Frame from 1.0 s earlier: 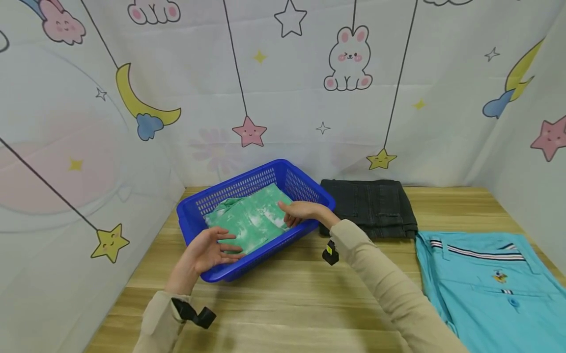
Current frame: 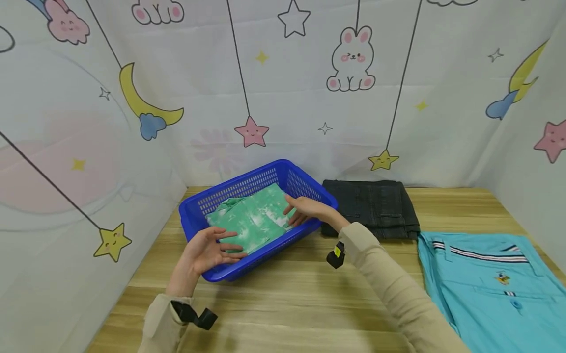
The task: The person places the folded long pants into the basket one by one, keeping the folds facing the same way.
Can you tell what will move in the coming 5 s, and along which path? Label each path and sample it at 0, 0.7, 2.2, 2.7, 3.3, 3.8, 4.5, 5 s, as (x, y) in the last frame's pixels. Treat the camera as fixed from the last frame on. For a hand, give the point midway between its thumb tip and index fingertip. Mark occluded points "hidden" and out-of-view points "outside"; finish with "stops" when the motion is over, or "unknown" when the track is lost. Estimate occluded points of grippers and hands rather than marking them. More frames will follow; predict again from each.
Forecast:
left hand: (227, 230) (224, 227) (255, 238) (268, 245) (278, 250) (289, 256) (297, 266) unknown
right hand: (279, 205) (282, 198) (312, 229) (320, 239) (335, 249) (355, 254) (378, 265) (399, 274)

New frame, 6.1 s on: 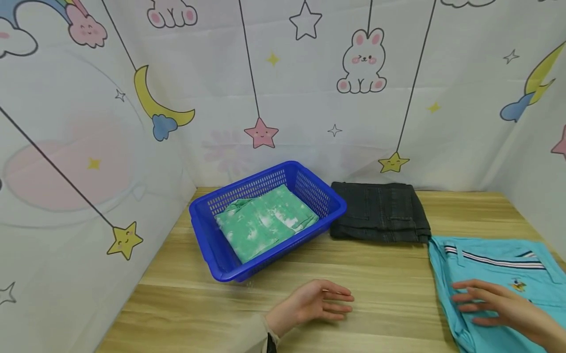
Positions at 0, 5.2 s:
left hand: (339, 287) (439, 307)

